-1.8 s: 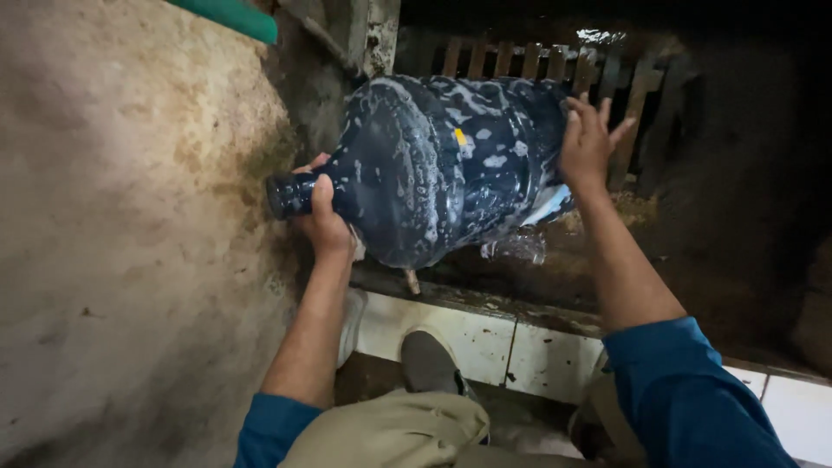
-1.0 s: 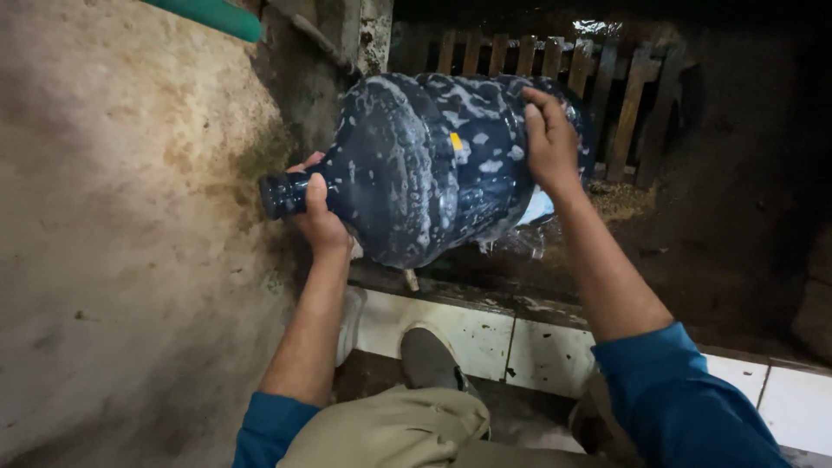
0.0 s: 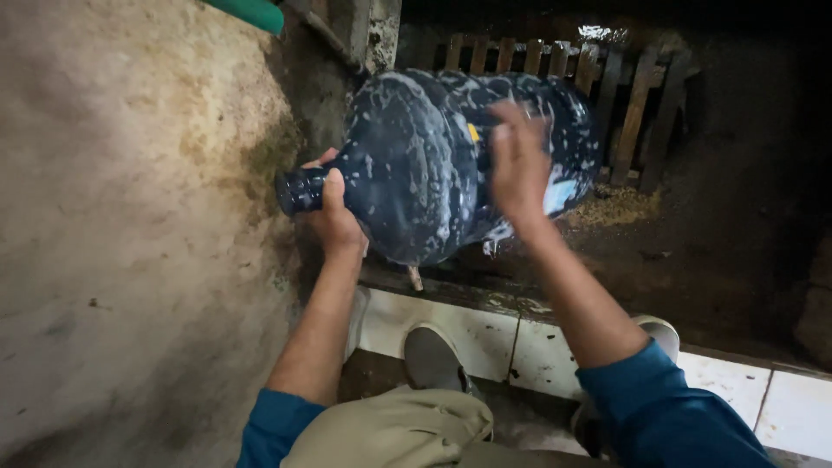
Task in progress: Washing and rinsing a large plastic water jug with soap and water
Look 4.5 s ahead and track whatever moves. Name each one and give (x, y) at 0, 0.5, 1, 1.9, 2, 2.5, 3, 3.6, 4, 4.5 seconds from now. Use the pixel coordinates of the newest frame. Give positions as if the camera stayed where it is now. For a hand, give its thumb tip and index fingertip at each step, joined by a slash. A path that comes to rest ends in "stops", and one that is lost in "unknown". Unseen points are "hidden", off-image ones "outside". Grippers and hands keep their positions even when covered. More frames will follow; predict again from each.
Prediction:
large blue plastic water jug: (458, 159) (459, 157) (462, 167) (464, 174) (465, 175) (477, 189) (523, 188) (648, 228) (597, 196) (568, 141)
dark green scouring pad: hidden hidden hidden hidden hidden hidden hidden hidden (819, 182) (750, 80)
left hand: (335, 171)/(325, 167) (325, 169)/(313, 165) (335, 185)/(326, 167) (336, 181)/(322, 169) (338, 182)/(324, 169) (390, 185)/(363, 166) (335, 159)/(352, 150) (433, 148)/(482, 148) (430, 160)/(471, 162) (391, 110)/(410, 94)
right hand: (502, 130)/(493, 107) (514, 170)/(520, 141) (528, 94)/(520, 86) (546, 120)/(537, 105) (568, 121)/(566, 110) (617, 182)/(619, 181) (728, 199)/(722, 192) outside (776, 192)/(815, 161) (685, 89)/(756, 55)

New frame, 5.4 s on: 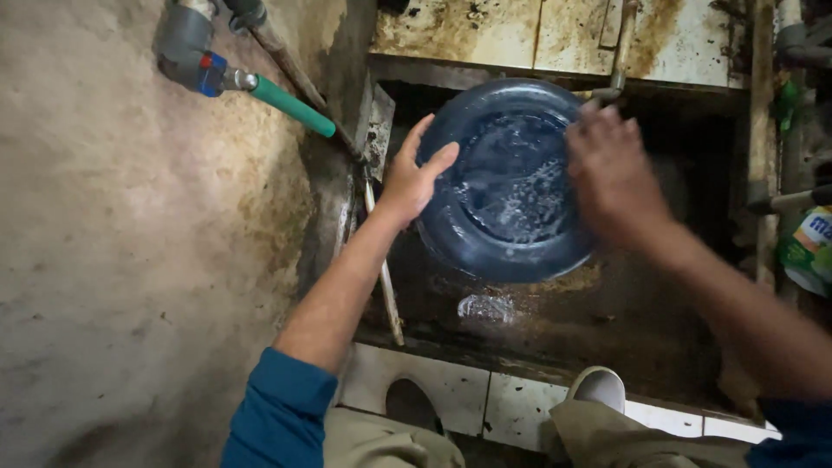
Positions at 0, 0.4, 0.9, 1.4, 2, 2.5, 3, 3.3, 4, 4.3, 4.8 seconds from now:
large blue plastic water jug: (507, 182) (512, 180) (512, 188) (516, 195) (521, 194) (517, 196) (528, 205) (524, 204) (539, 213) stops
left hand: (461, 146)/(435, 114) (447, 150)/(424, 118) (454, 156)/(432, 122) (462, 160)/(440, 127) (467, 163)/(447, 130) (459, 165)/(438, 131) (463, 169)/(446, 137) (463, 174)/(444, 139) (493, 204)/(460, 148) (497, 203)/(445, 142) (489, 206)/(428, 146)
right hand: (565, 168)/(559, 125) (499, 255)/(478, 211) (473, 261)/(455, 217) (489, 214)/(482, 173) (476, 247)/(460, 183) (467, 230)/(449, 176) (475, 188)/(469, 137) (503, 212)/(493, 166) (498, 142)/(494, 124) (487, 156)/(468, 128) (460, 164)/(455, 157)

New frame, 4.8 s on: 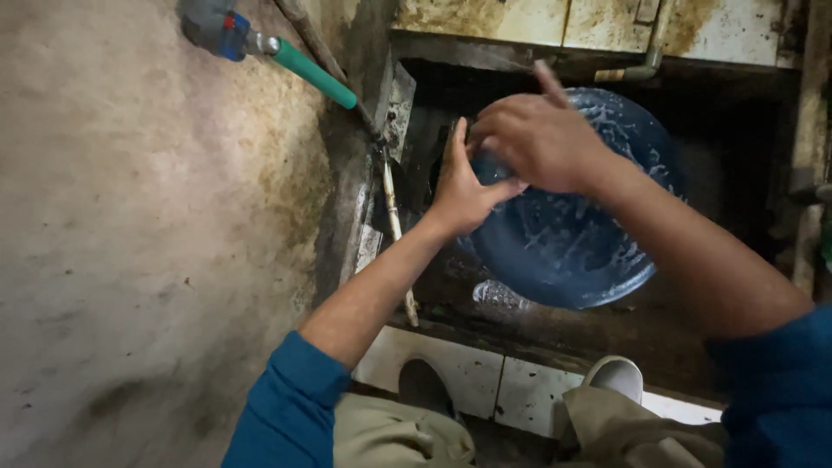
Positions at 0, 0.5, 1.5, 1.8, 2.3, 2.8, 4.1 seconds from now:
large blue plastic water jug: (575, 199) (584, 195) (544, 178) (516, 141) (524, 139) (526, 139) (575, 131)
left hand: (519, 186)/(460, 120) (525, 178)/(504, 122) (483, 153)/(462, 100) (451, 124)/(427, 90) (468, 119)/(434, 85) (472, 119)/(438, 87) (527, 214)/(529, 124)
right hand: (494, 139)/(489, 132) (506, 135)/(497, 110) (606, 112)/(593, 74) (572, 220)/(559, 186) (535, 228)/(521, 198) (535, 227)/(528, 189) (609, 192)/(600, 154)

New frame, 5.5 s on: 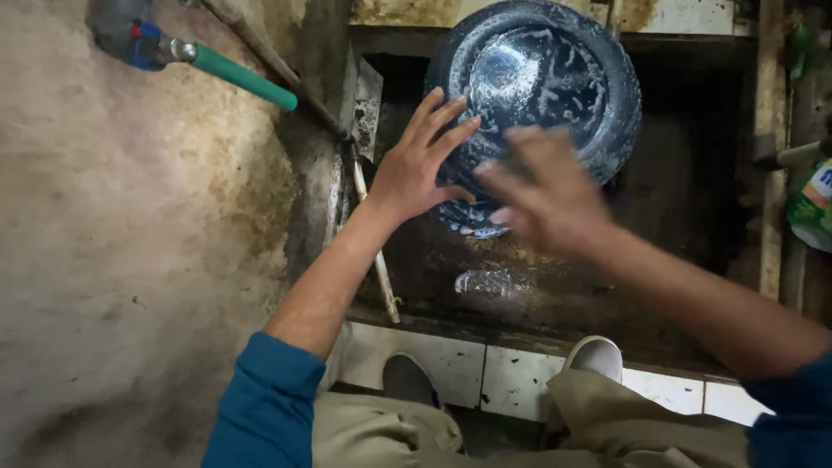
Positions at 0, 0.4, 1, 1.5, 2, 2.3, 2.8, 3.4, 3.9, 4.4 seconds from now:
large blue plastic water jug: (530, 114) (534, 118) (539, 130) (532, 134) (512, 128) (511, 127) (487, 104) (475, 103) (459, 127) (476, 242)
left hand: (477, 192)/(478, 121) (479, 209)/(482, 134) (478, 223)/(485, 152) (467, 219)/(467, 154) (455, 220)/(441, 151) (456, 213)/(443, 142) (450, 193)/(421, 115) (446, 196)/(412, 126) (403, 179)/(339, 144) (372, 208)/(381, 199)
right hand: (499, 206)/(490, 163) (580, 120)/(570, 89) (558, 109)/(577, 50) (530, 115)/(539, 54) (504, 167)/(492, 109) (515, 161)/(514, 106) (520, 154)/(513, 119) (555, 108)/(546, 66) (569, 84)/(543, 68) (555, 100)/(530, 97)

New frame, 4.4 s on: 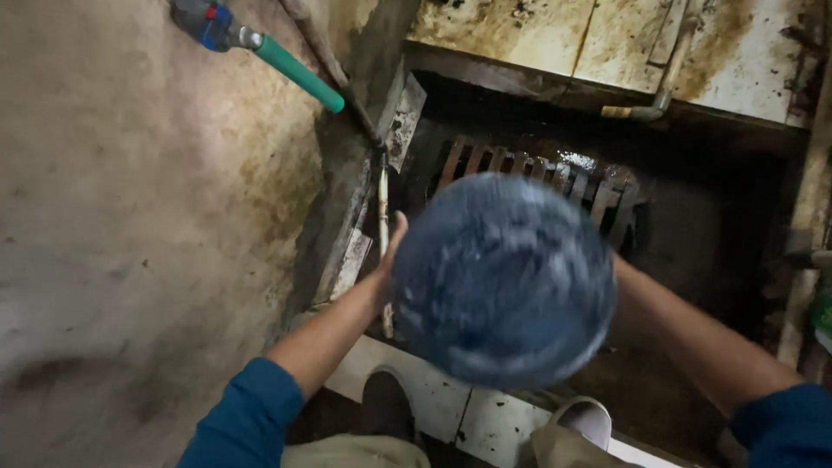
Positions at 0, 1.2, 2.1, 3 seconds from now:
large blue plastic water jug: (502, 279) (490, 188) (430, 192) (430, 192)
left hand: (403, 225)/(412, 218) (442, 204)/(424, 206) (324, 283)/(332, 276) (271, 319)/(284, 311)
right hand: (603, 159)/(578, 150) (579, 174)/(568, 190) (377, 316)/(367, 307) (317, 400)/(285, 362)

